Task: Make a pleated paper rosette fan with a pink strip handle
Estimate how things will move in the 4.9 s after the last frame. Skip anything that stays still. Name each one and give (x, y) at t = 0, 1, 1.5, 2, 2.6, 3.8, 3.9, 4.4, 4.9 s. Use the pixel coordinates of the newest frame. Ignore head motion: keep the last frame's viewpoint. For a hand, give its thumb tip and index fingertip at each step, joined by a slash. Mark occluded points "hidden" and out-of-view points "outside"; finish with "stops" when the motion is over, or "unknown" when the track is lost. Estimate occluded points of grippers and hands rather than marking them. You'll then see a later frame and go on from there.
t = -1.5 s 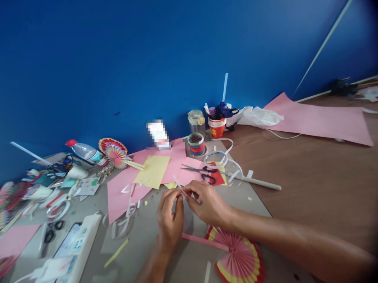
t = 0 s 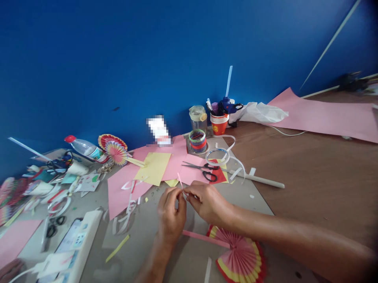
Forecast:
pleated pink rosette fan with red and yellow rim: (236, 251) (236, 251) (236, 251) (236, 251) (236, 251) (234, 248) (232, 247) (220, 219) (217, 215)
pink paper handle strip: (181, 183) (190, 172) (179, 186) (180, 184) (175, 202) (220, 241) (219, 240) hidden hidden
white tape backing strip: hidden (146, 178) (157, 196) hidden hidden hidden hidden hidden hidden
left hand: (180, 195)/(185, 192) (140, 188)/(147, 189) (172, 187)/(175, 189) (167, 186)/(171, 185) (169, 194)/(175, 186) (216, 242)/(215, 248) (215, 238)/(213, 245) (208, 225)/(212, 229) (202, 219)/(209, 217)
right hand: (190, 197)/(186, 202) (201, 176)/(198, 175) (189, 192)/(186, 191) (189, 190)/(187, 189) (191, 189)/(186, 186) (234, 227)/(227, 221) (232, 225)/(228, 221) (227, 201)/(229, 196) (220, 193)/(216, 189)

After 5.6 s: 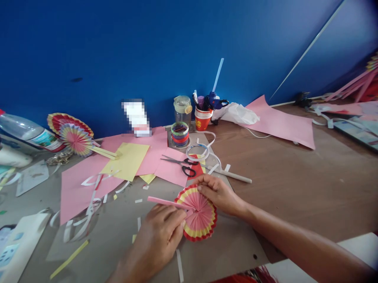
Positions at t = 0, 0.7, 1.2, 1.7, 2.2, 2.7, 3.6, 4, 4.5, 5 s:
pleated pink rosette fan with red and yellow rim: (197, 211) (197, 211) (196, 211) (196, 209) (204, 211) (179, 185) (135, 168) (112, 167) (140, 170) (144, 169)
pink paper handle strip: hidden hidden hidden hidden (187, 240) (179, 222) (149, 205) (139, 192) (155, 195) (156, 199)
left hand: (180, 219)/(189, 219) (183, 221)/(190, 224) (184, 223)/(197, 216) (188, 224)/(198, 211) (160, 199)/(163, 188) (164, 200)/(176, 197) (150, 198)/(156, 198) (140, 188)/(146, 184) (156, 194)/(161, 189) (155, 198)/(162, 195)
right hand: (197, 188)/(193, 188) (196, 187)/(192, 188) (196, 187)/(192, 187) (197, 185)/(193, 186) (199, 185)/(190, 186) (166, 167)/(155, 175) (167, 152)/(166, 153) (153, 205)/(148, 196) (159, 180)/(162, 160) (162, 182)/(161, 181)

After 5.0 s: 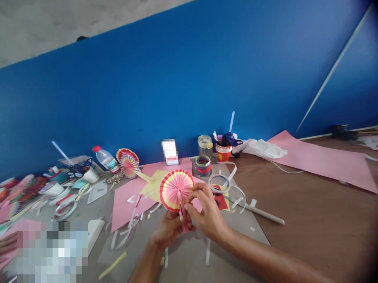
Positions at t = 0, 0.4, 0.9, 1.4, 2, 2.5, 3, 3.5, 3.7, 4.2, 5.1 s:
pleated pink rosette fan with red and yellow rim: (178, 190) (185, 195) (184, 197) (175, 193) (179, 193) (186, 189) (188, 186) (159, 166) (149, 153) (143, 150) (147, 154)
pink paper handle strip: (185, 218) (190, 223) (192, 227) (182, 212) (180, 212) (185, 219) (186, 205) (160, 182) (151, 166) (147, 161) hidden
left hand: (184, 218)/(189, 217) (188, 224)/(193, 226) (188, 225)/(195, 231) (183, 217)/(185, 220) (183, 217)/(181, 227) (186, 214)/(189, 221) (192, 212)/(190, 218) (167, 187)/(162, 187) (155, 168)/(156, 172) (152, 160)/(150, 160) (152, 162)/(148, 162)
right hand: (190, 204)/(190, 203) (191, 203)/(191, 202) (192, 203)/(191, 200) (197, 210)/(194, 210) (185, 214)/(183, 213) (183, 203)/(183, 212) (185, 198)/(183, 197) (187, 200)/(186, 189) (189, 200)/(186, 190) (191, 199)/(188, 193) (190, 198)/(188, 195)

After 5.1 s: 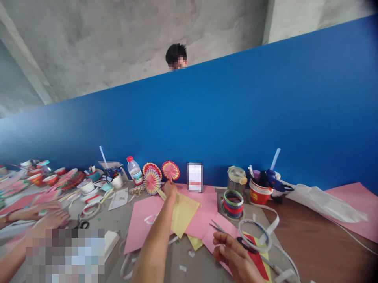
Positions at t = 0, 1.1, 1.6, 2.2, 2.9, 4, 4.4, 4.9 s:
yellow paper sheet: (185, 214) (185, 214) (185, 214) (184, 217) (172, 212) (165, 202) stops
bunch of white and red paper scraps: (150, 221) (150, 221) (150, 221) (150, 221) (145, 248) (158, 277) outside outside
left hand: (174, 180)/(170, 179) (175, 179)/(171, 177) (174, 205)/(177, 202) (178, 237)/(185, 232) (169, 247)/(175, 241) outside outside outside/(188, 280)
right hand: (219, 244)/(214, 237) (217, 249)/(213, 245) (217, 254)/(214, 250) (217, 269)/(212, 265) (217, 267)/(212, 261) (218, 263)/(212, 258) (217, 263)/(212, 259) (218, 258)/(212, 255)

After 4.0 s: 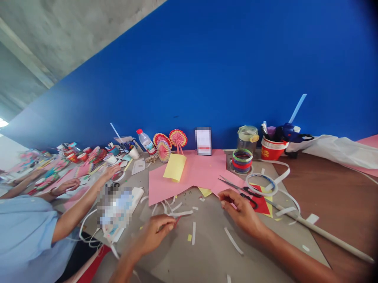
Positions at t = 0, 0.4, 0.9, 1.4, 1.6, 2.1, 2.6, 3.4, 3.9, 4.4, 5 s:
small pink paper square: (227, 184) (227, 184) (227, 184) (227, 184) (227, 184) (227, 184) (232, 194) (223, 196) (239, 179) (240, 182) (240, 186)
black-handled scissors: (242, 189) (242, 189) (242, 189) (242, 189) (242, 189) (243, 188) (237, 192) (244, 182) hidden hidden (263, 180)
bunch of white and red paper scraps: (176, 213) (180, 229) (194, 230) hidden hidden hidden hidden hidden hidden hidden hidden
left hand: (171, 222)/(176, 222) (174, 250)/(180, 239) (192, 228)/(199, 214) (182, 179)/(183, 176) (197, 185)/(199, 178) (221, 197)/(226, 192) (225, 208)/(228, 210) (214, 209)/(218, 214) (213, 198)/(217, 194) (207, 183)/(208, 177) (177, 169)/(178, 171)
right hand: (223, 202)/(219, 199) (223, 202)/(218, 201) (224, 200)/(219, 198) (227, 198)/(220, 197) (229, 198)/(224, 195) (249, 190)/(248, 189) (237, 195)/(239, 193) (248, 182)/(244, 180) (254, 188)/(249, 180) unknown

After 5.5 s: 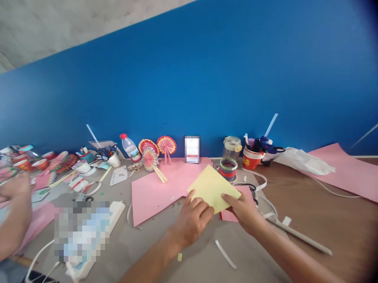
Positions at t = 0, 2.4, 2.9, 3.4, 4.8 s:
yellow paper sheet: (213, 189) (251, 204) stops
large pink paper sheet: (155, 193) hidden (179, 162) (207, 143) (215, 235)
right hand: (223, 192)/(216, 188) (211, 247)/(210, 188) (175, 214)/(200, 173) (229, 164)/(221, 160) (244, 251)/(227, 243)

